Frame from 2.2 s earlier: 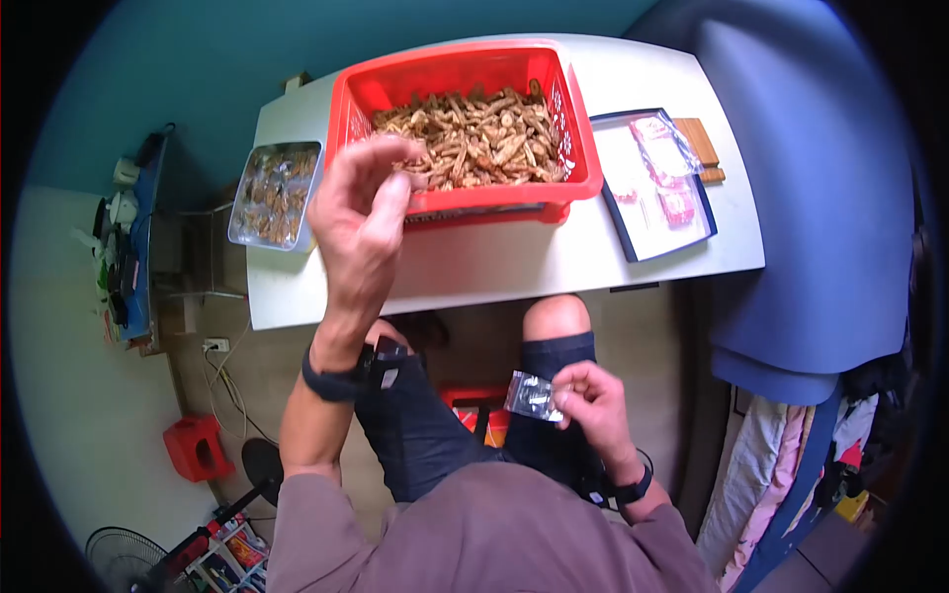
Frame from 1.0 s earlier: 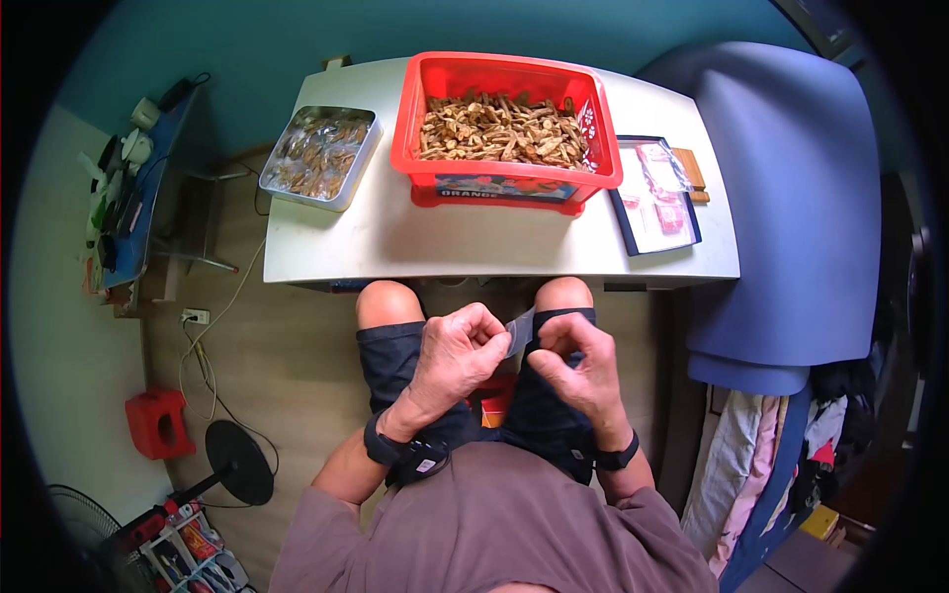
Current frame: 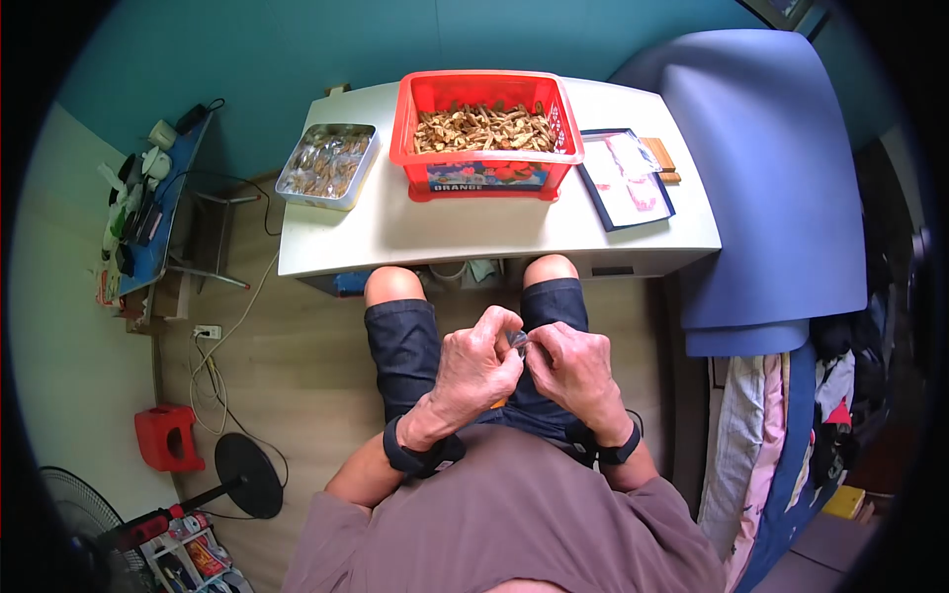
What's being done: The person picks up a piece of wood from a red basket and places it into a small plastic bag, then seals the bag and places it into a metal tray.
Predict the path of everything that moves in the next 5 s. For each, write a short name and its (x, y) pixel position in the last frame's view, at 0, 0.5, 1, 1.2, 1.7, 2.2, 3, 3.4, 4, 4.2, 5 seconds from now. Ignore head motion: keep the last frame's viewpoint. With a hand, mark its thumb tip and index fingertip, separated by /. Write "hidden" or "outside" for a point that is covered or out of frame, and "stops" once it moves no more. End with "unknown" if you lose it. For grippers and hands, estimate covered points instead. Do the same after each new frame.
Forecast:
small clear zip bag: (517, 342) (519, 380) (510, 378) (509, 357) (505, 326) (519, 328) (526, 370) (510, 260) (472, 168) (464, 179) (424, 176)
left hand: (512, 347)/(513, 327) (519, 397)/(534, 338) (528, 394)/(517, 361) (527, 375)/(515, 345) (522, 345)/(512, 323) (537, 373)/(535, 342) (538, 392)/(521, 372) (534, 282)/(521, 264) (499, 167)/(480, 150) (495, 173)/(474, 156) (462, 167)/(440, 148)
right hand: (530, 347)/(536, 343) (537, 370)/(544, 373) (529, 363)/(538, 363) (533, 340)/(530, 331) (534, 337)/(515, 322) (534, 355)/(545, 352) (547, 407)/(534, 394) (569, 289)/(548, 267) (483, 125)/(476, 120) (481, 141)/(472, 135) (451, 154)/(448, 152)

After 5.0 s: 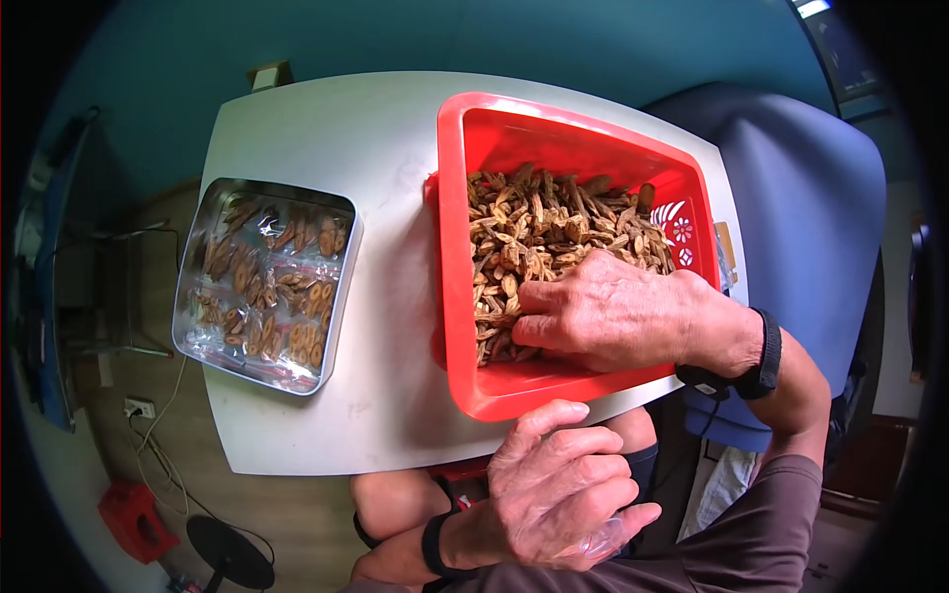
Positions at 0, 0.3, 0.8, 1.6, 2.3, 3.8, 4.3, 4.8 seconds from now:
small clear zip bag: (599, 540) (602, 530) (589, 496) (524, 361) (452, 371) (582, 359) (556, 368) (584, 388)
left hand: (653, 501)/(634, 483) (652, 494)/(633, 480) (641, 462)/(625, 457) (598, 326)/(564, 321) (548, 328)/(500, 322) (613, 350)/(594, 331) (628, 353)/(593, 328) (638, 375)/(631, 331)
right hand: (561, 348)/(547, 330) (562, 338)/(557, 322) (637, 330)/(636, 311) (658, 306)/(658, 291) (633, 263)/(618, 227) (682, 351)/(690, 348) (700, 370)/(720, 357) (675, 358)/(691, 357)

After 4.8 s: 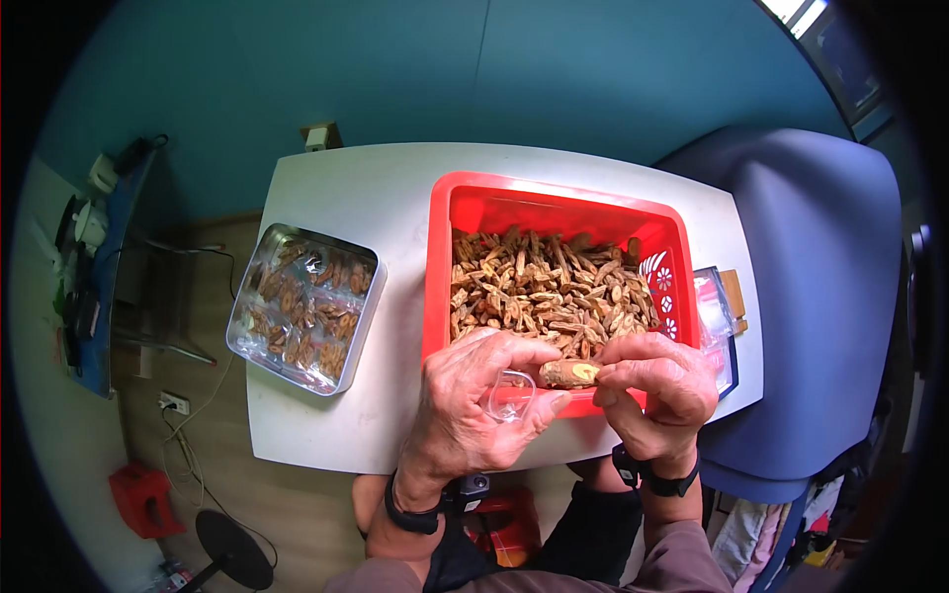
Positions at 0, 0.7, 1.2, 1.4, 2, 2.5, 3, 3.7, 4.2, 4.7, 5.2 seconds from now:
small clear zip bag: (510, 396) (507, 393) (493, 390) (493, 389) (492, 393) (501, 390) (516, 382) (548, 387) (557, 389) (506, 376) (468, 367)
long flat wood slice: (572, 374) (574, 370) (570, 371) (577, 366) (569, 368) (569, 366) (605, 368) (568, 390) (546, 386) (506, 374) (471, 365)
left hand: (563, 393)/(550, 354) (560, 383)/(553, 355) (552, 380)/(541, 363) (550, 379)/(538, 361) (555, 388)/(533, 366) (547, 382)/(550, 351) (550, 380)/(551, 353) (549, 390)/(554, 373) (576, 386)/(559, 378) (541, 364)/(523, 371) (525, 349)/(492, 366)
right hand: (603, 382)/(607, 378) (598, 381)/(604, 357) (593, 381)/(596, 356) (591, 389)/(598, 338) (577, 382)/(581, 346) (581, 380)/(585, 343) (610, 381)/(623, 346) (577, 410)/(586, 372) (584, 401)/(597, 372) (653, 350)/(662, 336) (616, 365)/(604, 352)

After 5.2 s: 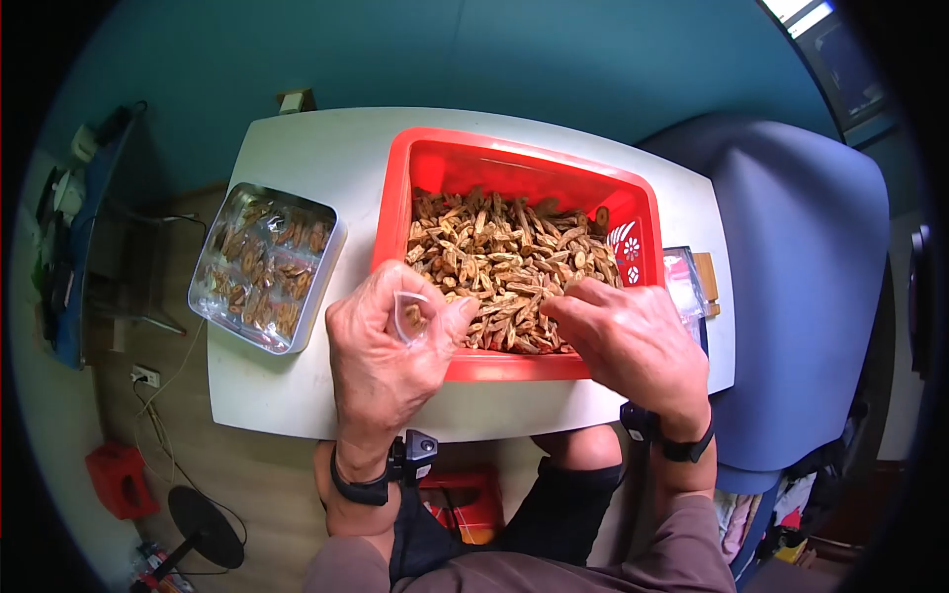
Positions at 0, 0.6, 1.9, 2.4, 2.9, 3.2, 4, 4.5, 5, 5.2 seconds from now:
small clear zip bag: (411, 317) (402, 314) (486, 358) (479, 356) (481, 358) (481, 359) (522, 356) (527, 358) (530, 354) (537, 346)
long flat wood slice: (414, 314) (403, 317) (487, 355) (483, 351) (485, 353) (484, 357) hidden hidden hidden hidden
short tan wood slice: hidden hidden (558, 338) (546, 348) (543, 349) (541, 351) (561, 356) (530, 362) hidden hidden
left hand: (472, 300)/(436, 316) (447, 304)/(414, 318) (545, 343)/(531, 331) (546, 357)/(533, 330) (549, 367)/(531, 339) (548, 375)/(530, 337) (523, 353)/(522, 340) (517, 359)/(517, 342) (518, 356)/(514, 337) (529, 369)/(542, 309)
right hand: (576, 329)/(563, 314) (518, 314)/(520, 305) (561, 354)/(566, 316) (552, 365)/(561, 325) (557, 359)/(569, 328) (558, 357)/(573, 339) (575, 361)/(590, 357) (551, 368)/(562, 358) (543, 360)/(565, 362) (562, 353)/(578, 353)

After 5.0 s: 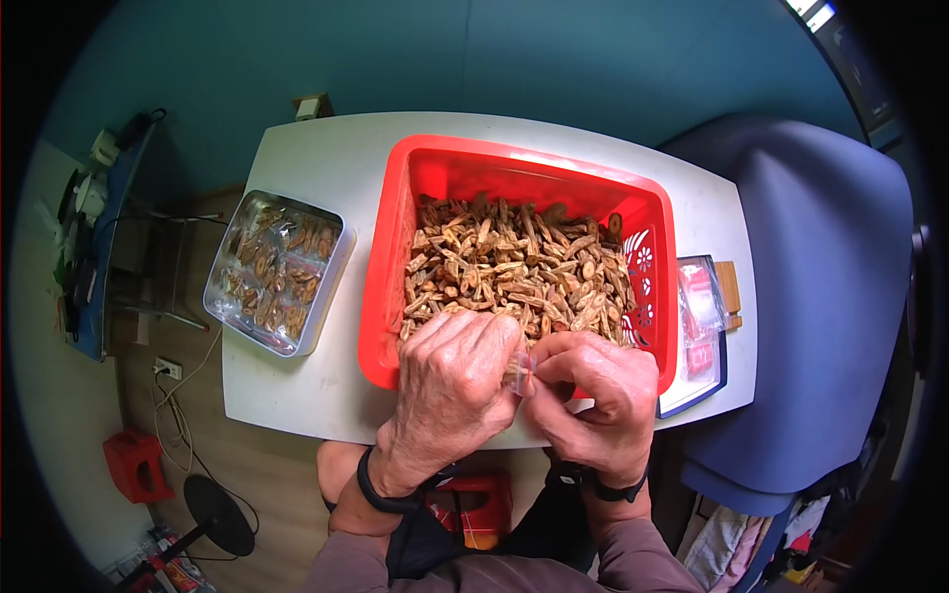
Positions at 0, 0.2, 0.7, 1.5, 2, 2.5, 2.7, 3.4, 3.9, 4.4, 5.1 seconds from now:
small clear zip bag: (519, 372) (524, 365) (539, 364) (530, 369) (527, 364) (511, 365) (513, 364) (531, 374) (528, 367) (488, 329) (505, 338)
left hand: (510, 371)/(503, 354) (518, 387)/(530, 327) (504, 359)/(505, 306) (511, 363)/(496, 294) (518, 385)/(504, 287) (522, 384)/(508, 282) (513, 382)/(503, 282) (494, 342)/(512, 305) (523, 381)/(503, 288) (473, 344)/(465, 268) (470, 326)/(483, 281)
right hand: (530, 379)/(552, 383) (552, 373)/(567, 374) (575, 364)/(584, 353) (561, 377)/(565, 369) (562, 371)/(570, 363) (549, 368)/(560, 361) (547, 361)/(556, 353) (570, 356)/(580, 341) (567, 364)/(585, 330) (602, 373)/(616, 350) (527, 369)/(541, 355)

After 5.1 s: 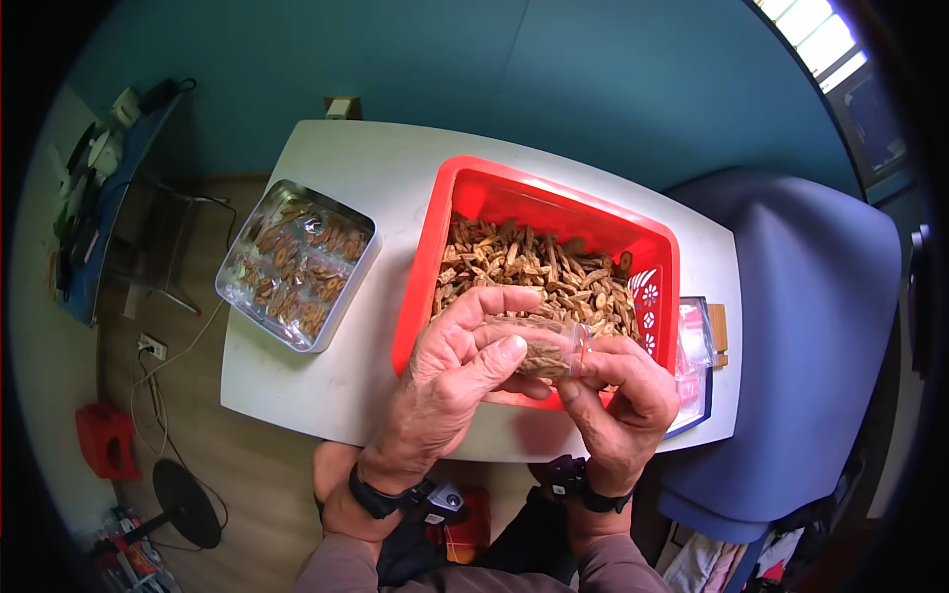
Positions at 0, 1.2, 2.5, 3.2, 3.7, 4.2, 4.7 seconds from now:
small clear zip bag: (546, 350) (550, 360) (562, 346) (542, 338) (457, 301) (426, 281) (383, 275)
left hand: (521, 336)/(528, 299) (531, 340)/(523, 289) (540, 362)/(520, 286) (511, 331)/(512, 286) (414, 294)/(434, 273) (380, 277)/(397, 254) (338, 271)/(357, 248)
right hand: (560, 379)/(576, 367) (569, 380)/(587, 375) (588, 374)/(631, 344) (597, 381)/(638, 351) (616, 403)/(628, 399) (589, 378)/(559, 352) (499, 340)/(474, 326)

